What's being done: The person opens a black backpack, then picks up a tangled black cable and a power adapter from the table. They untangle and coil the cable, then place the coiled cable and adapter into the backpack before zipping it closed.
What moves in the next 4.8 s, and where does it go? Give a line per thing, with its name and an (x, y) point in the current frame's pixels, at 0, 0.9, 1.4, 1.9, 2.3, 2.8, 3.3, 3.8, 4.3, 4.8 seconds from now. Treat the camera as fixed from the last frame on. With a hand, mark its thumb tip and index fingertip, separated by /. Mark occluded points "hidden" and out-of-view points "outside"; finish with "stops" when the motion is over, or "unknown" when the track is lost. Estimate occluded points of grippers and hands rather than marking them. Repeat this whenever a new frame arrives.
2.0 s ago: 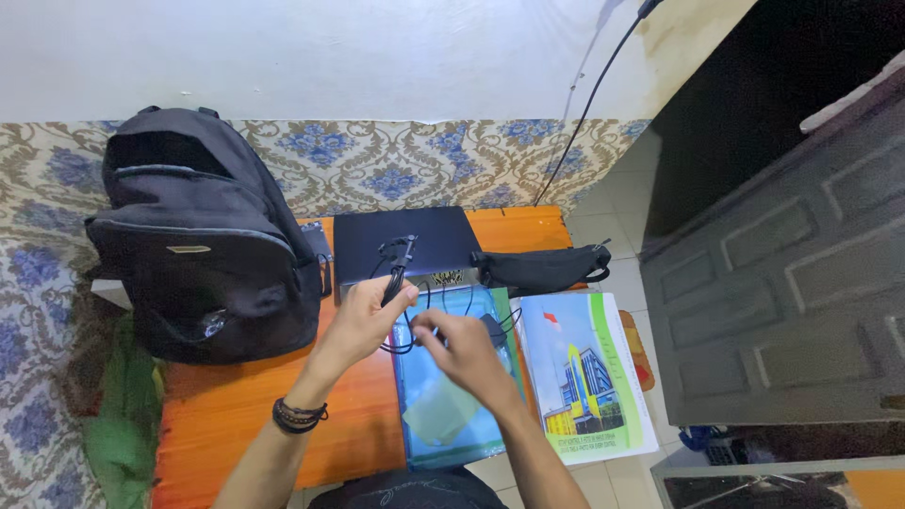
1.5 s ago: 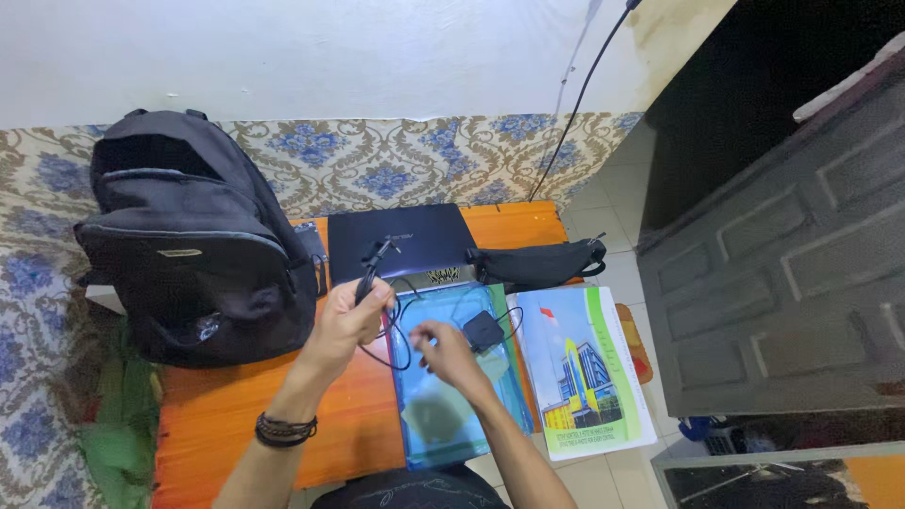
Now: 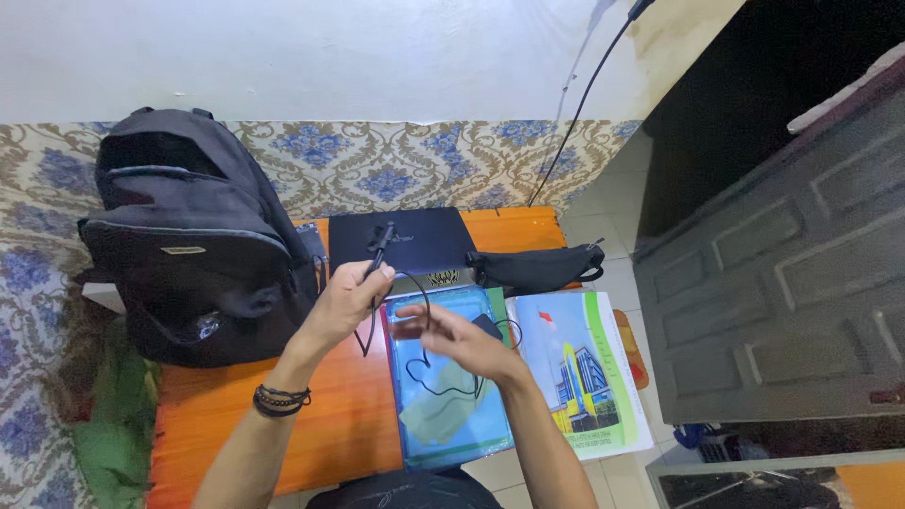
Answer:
black power adapter with cable: (396, 297) (376, 296) (403, 298) (403, 295) (407, 294) (414, 291) (408, 291) (409, 286) (380, 274) (412, 297)
left hand: (390, 269)/(374, 297) (331, 260)/(320, 294) (382, 267)/(381, 298) (383, 265)/(387, 295) (393, 271)/(377, 305) (406, 276)/(412, 292) (383, 255)/(388, 288) (380, 255)/(390, 283) (351, 238)/(356, 265) (401, 293)/(392, 319)
right hand: (420, 339)/(405, 317) (499, 277)/(492, 289) (413, 314)/(405, 275) (424, 288)/(410, 297) (412, 302)/(443, 255) (425, 276)/(408, 268) (420, 271)/(412, 265) (422, 281)/(409, 269) (411, 332)/(414, 340) (449, 271)/(443, 287)

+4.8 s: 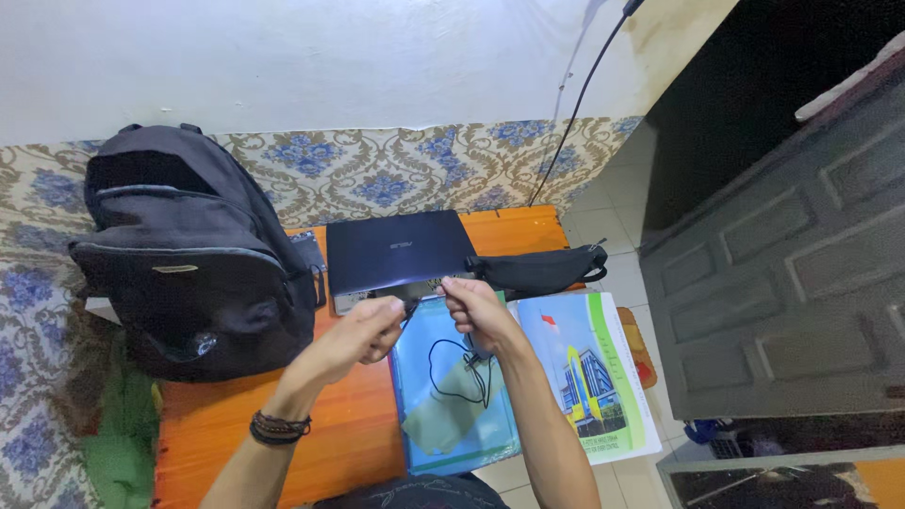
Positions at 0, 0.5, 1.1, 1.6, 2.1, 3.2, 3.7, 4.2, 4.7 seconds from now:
black power adapter with cable: (409, 307) (404, 287) (392, 285) (386, 293) (374, 305) (399, 335) (409, 322) (409, 308) (405, 308)
left hand: (396, 304)/(389, 330) (398, 290)/(404, 316) (399, 295)/(413, 300) (370, 279)/(386, 295) (345, 276)/(357, 294) (398, 320)/(397, 340) (393, 301)/(407, 318) (419, 321)/(428, 324) (402, 304)/(412, 323)
right hand: (446, 279)/(441, 295) (428, 299)/(417, 275) (409, 315)/(406, 292) (394, 343)/(406, 336) (431, 356)/(434, 361) (462, 297)/(459, 310) (456, 308)/(447, 309) (433, 326)/(429, 309) (411, 349)/(428, 349)

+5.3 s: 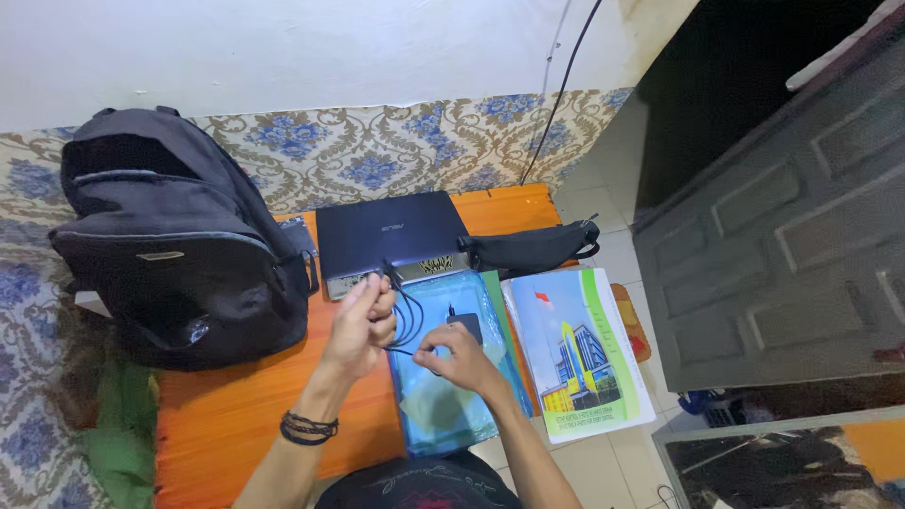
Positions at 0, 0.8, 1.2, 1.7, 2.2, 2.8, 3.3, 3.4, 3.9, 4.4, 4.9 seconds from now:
black power adapter with cable: (399, 305) (368, 285) (356, 275) (399, 277) (361, 265) (280, 250) (361, 256) (375, 255) (337, 242) (281, 244) (345, 254)
left hand: (370, 275)/(381, 291) (324, 245)/(336, 259) (302, 232)/(315, 248) (352, 238)/(364, 252) (312, 234)/(324, 248) (199, 210)/(215, 223) (331, 220)/(342, 237) (338, 215)/(354, 231) (282, 200)/(290, 216) (220, 192)/(227, 211) (338, 210)/(335, 230)
right hand: (419, 360)/(424, 355) (393, 352)/(389, 330) (405, 327)/(398, 331) (413, 317)/(409, 326) (477, 268)/(480, 260) (498, 267)/(490, 276) (446, 311)/(442, 311) (425, 323)/(423, 321) (476, 250)/(478, 245) (534, 232)/(530, 238) (509, 269)/(491, 279)

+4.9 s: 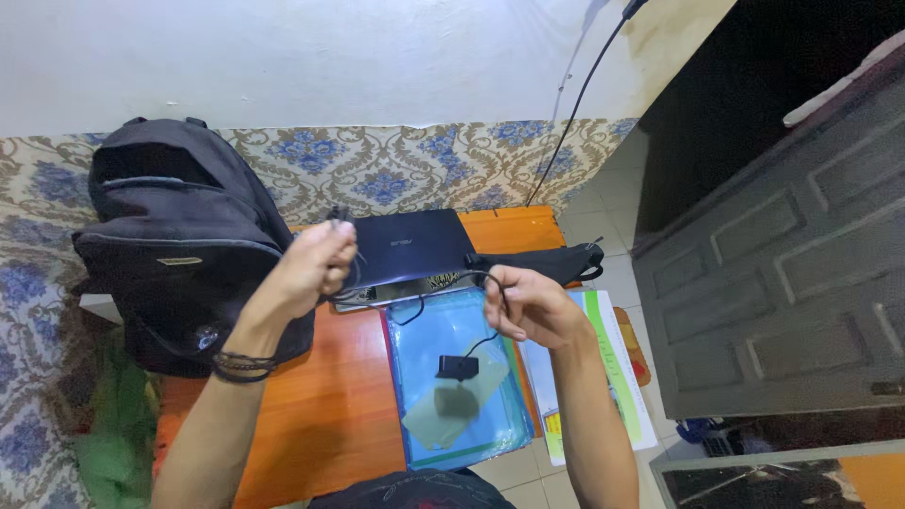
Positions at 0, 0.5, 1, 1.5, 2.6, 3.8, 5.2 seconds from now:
black power adapter with cable: (353, 269) (428, 300) (393, 321) (303, 225) (386, 250) (420, 308) (427, 336)
left hand: (348, 226)/(343, 245) (425, 280)/(409, 294) (401, 261)/(388, 278) (267, 158)/(278, 178) (366, 211)/(371, 227) (414, 279)/(423, 292) (409, 308)/(415, 331)
right hand: (512, 286)/(494, 295) (494, 299)/(480, 303) (531, 285)/(528, 281) (497, 339)/(498, 344) (472, 263)/(489, 268) (448, 265)/(436, 277) (448, 293)/(444, 298)

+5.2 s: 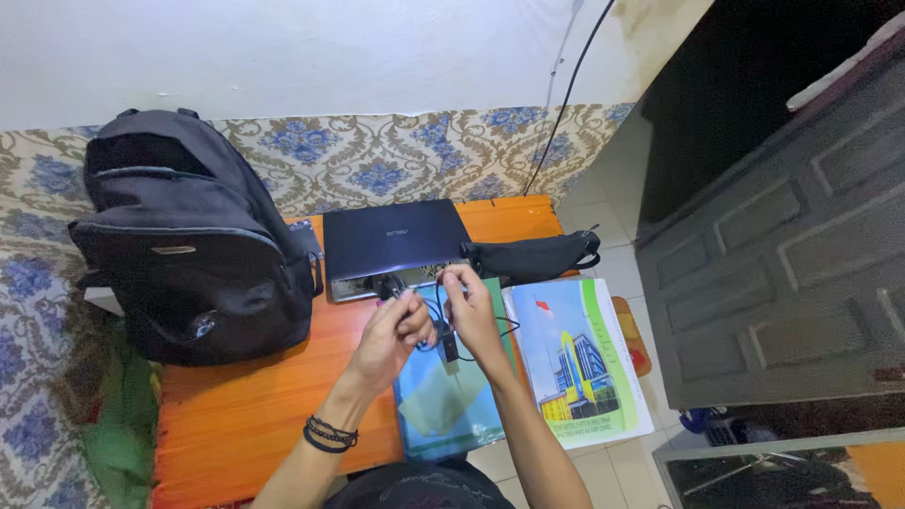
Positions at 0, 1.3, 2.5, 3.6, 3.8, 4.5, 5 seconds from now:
black power adapter with cable: (424, 320) (351, 303) (402, 325) (393, 310) (396, 319) (414, 361) (421, 342)
left hand: (405, 290)/(411, 313) (303, 246)/(317, 270) (417, 316)/(435, 318) (365, 273)/(373, 293) (373, 275)/(376, 296) (400, 336)/(379, 355) (421, 340)/(402, 345)
right hand: (446, 277)/(442, 282) (458, 340)/(461, 350) (443, 285)/(443, 300) (399, 375)/(404, 372) (406, 370)/(413, 360) (437, 347)/(435, 353) (444, 325)/(432, 334)

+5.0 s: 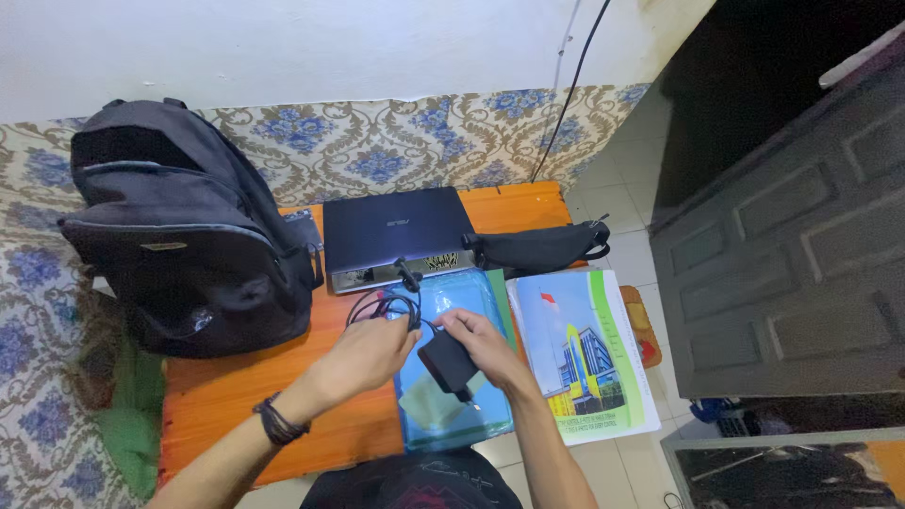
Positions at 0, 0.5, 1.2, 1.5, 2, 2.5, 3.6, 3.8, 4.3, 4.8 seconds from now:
black power adapter with cable: (421, 336) (430, 336) (425, 343) (421, 342) (437, 344) (435, 357) (409, 367) (385, 363) (326, 328) (183, 251)
left hand: (420, 336)/(401, 339) (416, 311)/(429, 329) (432, 359)/(441, 341) (463, 383)/(422, 352) (451, 380)/(437, 339) (400, 344)/(402, 309) (371, 355)/(368, 356) (343, 348)/(342, 353) (214, 343)/(207, 318) (217, 344)/(215, 338)
right hand: (445, 319)/(433, 328) (455, 315)/(445, 315) (430, 331)/(421, 337) (428, 340)/(425, 343) (444, 334)/(438, 339) (440, 356)/(445, 360) (406, 363)/(407, 363) (388, 357)/(390, 359) (328, 325)/(334, 328) (188, 266)/(189, 259)

